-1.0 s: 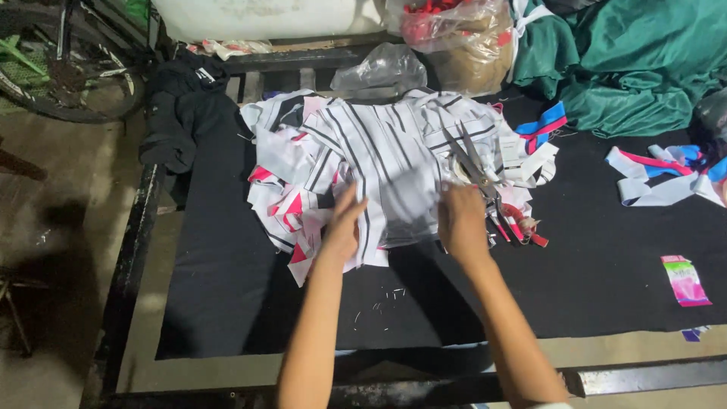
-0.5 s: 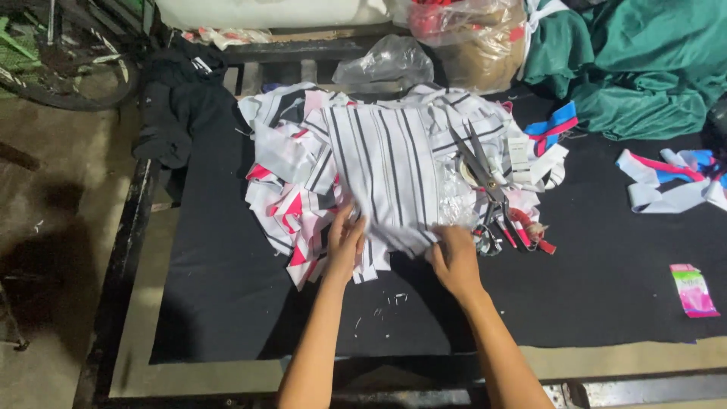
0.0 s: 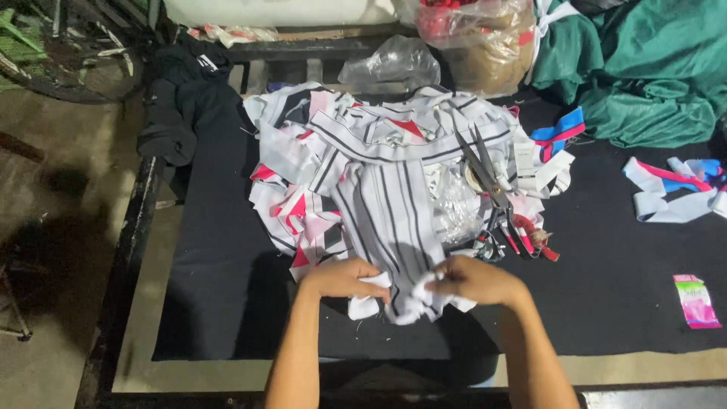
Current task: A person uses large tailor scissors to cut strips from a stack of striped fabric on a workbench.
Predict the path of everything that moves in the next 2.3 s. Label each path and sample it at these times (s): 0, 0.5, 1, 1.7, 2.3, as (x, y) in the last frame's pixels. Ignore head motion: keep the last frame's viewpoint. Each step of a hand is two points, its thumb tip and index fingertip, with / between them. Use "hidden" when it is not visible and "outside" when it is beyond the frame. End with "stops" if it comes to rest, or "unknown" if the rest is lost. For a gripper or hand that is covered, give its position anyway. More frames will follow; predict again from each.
white fabric with black stripes: (389, 233) (424, 63) (384, 172) (389, 189) (386, 189)
left hand: (383, 291)/(374, 296) (379, 97)/(392, 81) (357, 219)/(349, 210) (364, 229)/(354, 195) (355, 220)/(348, 207)
right hand: (429, 291)/(436, 299) (465, 140)/(465, 112) (421, 230)/(427, 217) (432, 247)/(428, 244) (428, 242)/(425, 245)

